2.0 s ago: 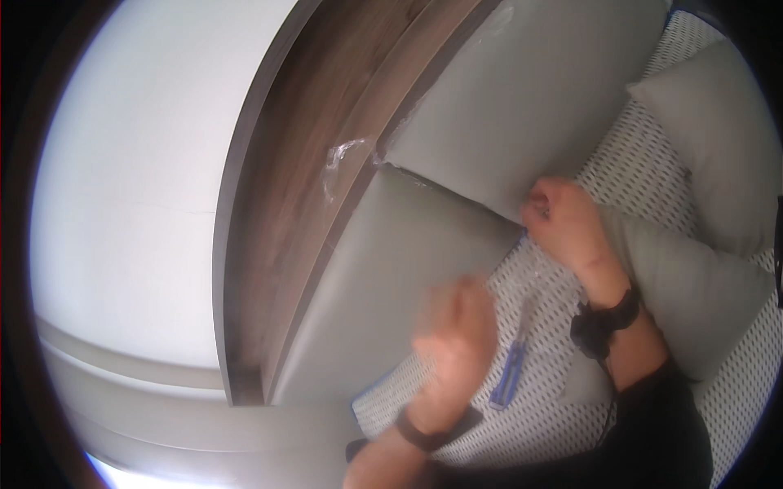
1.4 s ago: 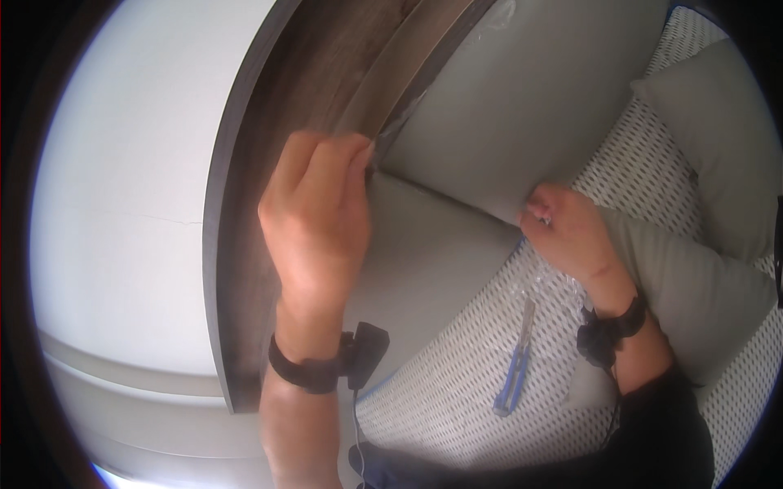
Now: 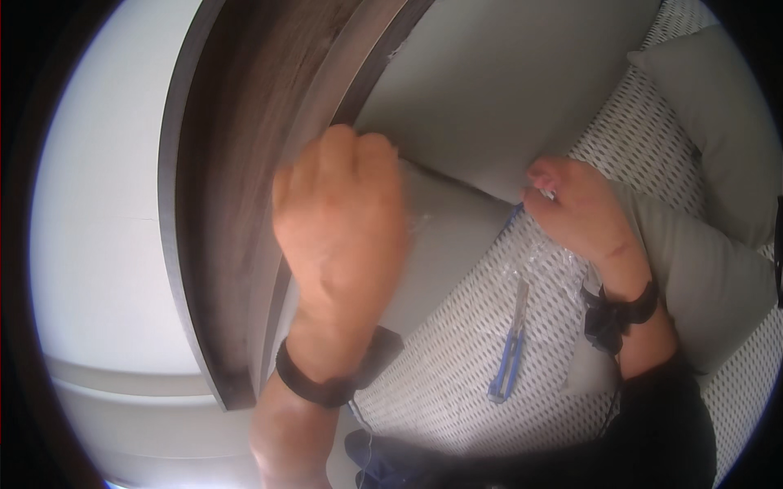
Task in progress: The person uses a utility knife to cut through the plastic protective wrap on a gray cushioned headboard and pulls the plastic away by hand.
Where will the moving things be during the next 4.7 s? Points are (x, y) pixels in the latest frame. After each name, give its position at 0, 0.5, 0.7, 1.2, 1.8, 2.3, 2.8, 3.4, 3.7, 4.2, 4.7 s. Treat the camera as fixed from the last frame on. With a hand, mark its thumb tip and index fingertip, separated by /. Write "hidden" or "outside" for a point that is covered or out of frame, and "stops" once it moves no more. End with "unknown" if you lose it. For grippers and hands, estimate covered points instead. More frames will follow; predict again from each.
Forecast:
crumpled wad of clear plastic wrap: (547, 192) (558, 182) (588, 160) (570, 171) (557, 193) (545, 214) (543, 216) (539, 216) (538, 218) stops
small scrap of clear plastic wrap: (414, 214) (427, 256) (535, 256) (502, 266) hidden hidden hidden hidden hidden hidden hidden
left hand: (368, 164)/(368, 173) (367, 250)/(374, 237) (516, 254)/(522, 230) (490, 281)/(502, 267) (526, 245)/(538, 219) (379, 86)/(389, 55) (332, 33)/(330, 27) (390, 50)/(390, 45) (394, 23)/(391, 18) (380, 55)/(411, 35) outside
right hand: (534, 192)/(540, 183) (538, 179)/(544, 177) (550, 148)/(549, 147) (533, 165)/(536, 162) (533, 170)/(513, 174) (527, 171)/(512, 183) (525, 175)/(510, 189) (521, 175)/(507, 190) (519, 178)/(504, 193) stops

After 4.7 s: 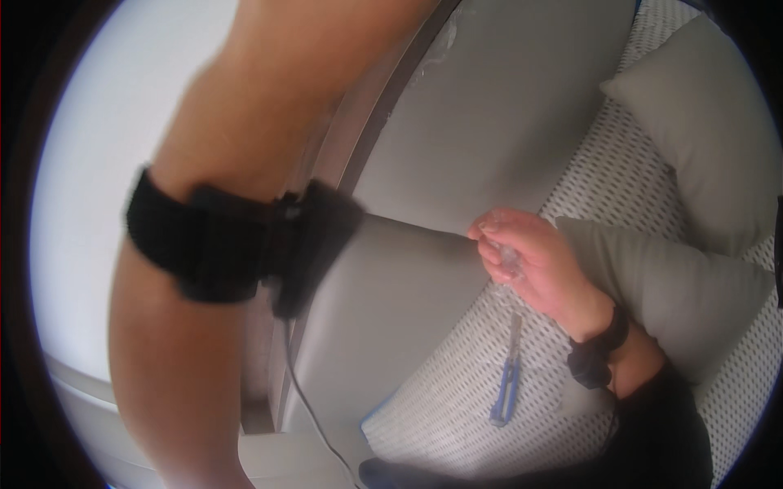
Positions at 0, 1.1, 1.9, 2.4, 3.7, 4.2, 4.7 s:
crumpled wad of clear plastic wrap: (508, 259) (522, 253) (560, 170) (510, 111) (474, 128) (468, 121) (464, 122)
left hand: (366, 3)/(368, 5) (454, 43)/(430, 34) (397, 55)/(394, 50) (358, 76)/(359, 74) (354, 110)/(342, 124) (334, 139)/(321, 144) (331, 176)/(313, 187)
right hand: (490, 225)/(478, 240) (511, 191)/(515, 219) (575, 103)/(553, 126) (522, 97)/(507, 115) (492, 104)/(468, 126) (484, 105)/(462, 125) (484, 110)/(461, 124)

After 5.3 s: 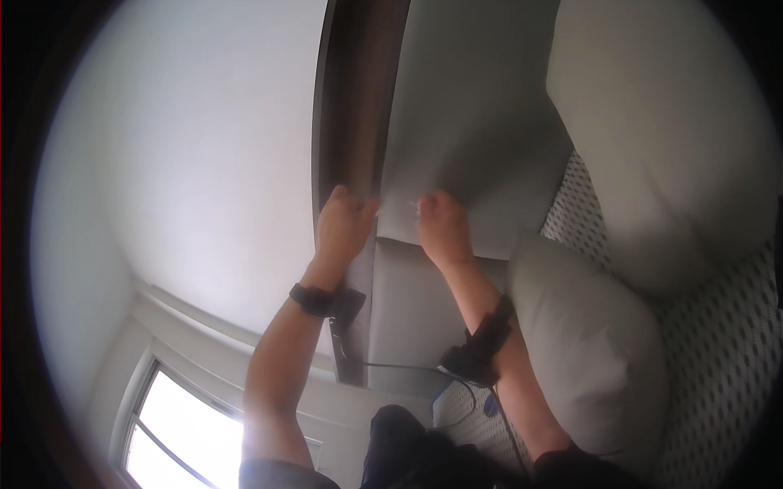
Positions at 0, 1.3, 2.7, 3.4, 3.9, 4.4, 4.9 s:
long strip of clear plastic wrap: hidden hidden (373, 195) (357, 207) (368, 198) (372, 202) (351, 203)
left hand: (369, 202)/(360, 205) (368, 223)/(369, 228) (372, 214)/(368, 211) (362, 231)/(354, 230) (378, 215)/(367, 224) (375, 225)/(368, 227) (361, 226)/(355, 234)

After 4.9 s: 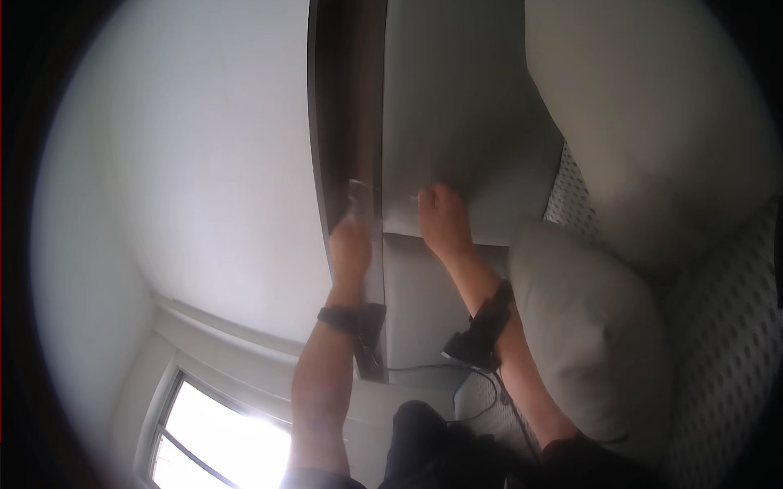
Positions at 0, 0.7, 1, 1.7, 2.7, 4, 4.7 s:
long strip of clear plastic wrap: (356, 198) (378, 197) (387, 200) (366, 194) (343, 239) (379, 193) (378, 192)
left hand: (367, 220)/(363, 229) (382, 223)/(378, 223) (386, 223)/(381, 227) (375, 213)/(378, 225) (358, 266)/(364, 268) (379, 209)/(372, 213) (379, 216)/(378, 220)
right hand: (425, 187)/(426, 200) (388, 221)/(384, 232) (395, 212)/(391, 221) (377, 216)/(374, 222) (364, 270)/(364, 278) (383, 207)/(380, 210) (382, 208)/(383, 215)

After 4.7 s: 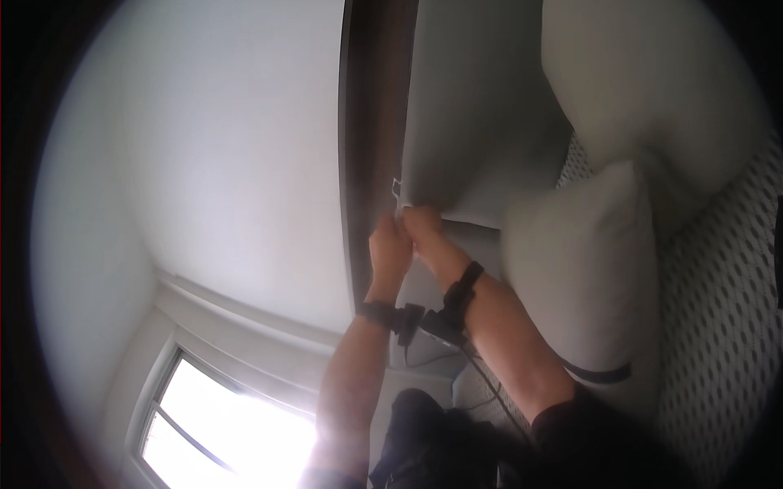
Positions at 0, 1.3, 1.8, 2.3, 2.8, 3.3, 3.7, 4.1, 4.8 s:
blue utility knife: hidden hidden (477, 344) (477, 344) (477, 344) (496, 348) (406, 308) (384, 255) (384, 263)
crumpled wad of clear plastic wrap: hidden hidden hidden (434, 247) (433, 244) (425, 239) stops
left hand: (398, 220)/(396, 222) (396, 217)/(400, 221) (492, 329)/(495, 329) (513, 278)/(525, 269) (527, 314)/(529, 314) (512, 383)/(511, 359) (421, 328)/(412, 312) (396, 272)/(390, 258) (393, 276)/(386, 264)
right hand: (399, 211)/(399, 217) (397, 210)/(401, 218) (401, 222)/(412, 224) (420, 229)/(426, 241) (432, 242)/(438, 251) (418, 230)/(423, 235) (413, 218)/(417, 225) stops

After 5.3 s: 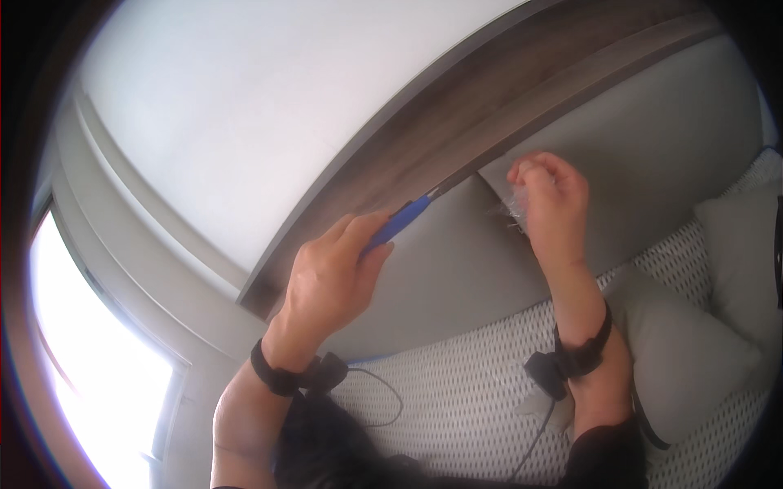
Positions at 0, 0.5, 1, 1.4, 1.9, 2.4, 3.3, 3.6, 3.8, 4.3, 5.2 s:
blue utility knife: (403, 219) (447, 316) (472, 383) (473, 383) (454, 387) (450, 396) (482, 384) stops
crumpled wad of clear plastic wrap: (517, 205) (521, 187) (517, 171) (527, 185) (542, 207) (561, 237) (574, 267) (574, 264) (560, 263) (434, 330) (548, 262)
long strip of clear plastic wrap: hidden hidden hidden hidden hidden hidden hidden hidden (485, 332) (425, 332) (496, 240)
left hand: (388, 244)/(389, 214) (424, 338)/(429, 312) (457, 400)/(458, 379) (457, 401)/(459, 379) (446, 404)/(452, 381) (437, 413)/(438, 386) (498, 338)/(501, 330) (506, 325)/(505, 324) (470, 331)/(471, 328) (437, 330)/(433, 302) (491, 327)/(494, 328)
right hand: (525, 167)/(514, 178) (528, 164)/(529, 173) (508, 167)/(519, 166) (499, 166)/(504, 174) (395, 233)/(405, 240) (532, 189)/(529, 211) (571, 236)/(558, 231) (568, 228)/(559, 223) (552, 233)/(542, 234) (422, 301)/(422, 318) (552, 215)/(538, 217)

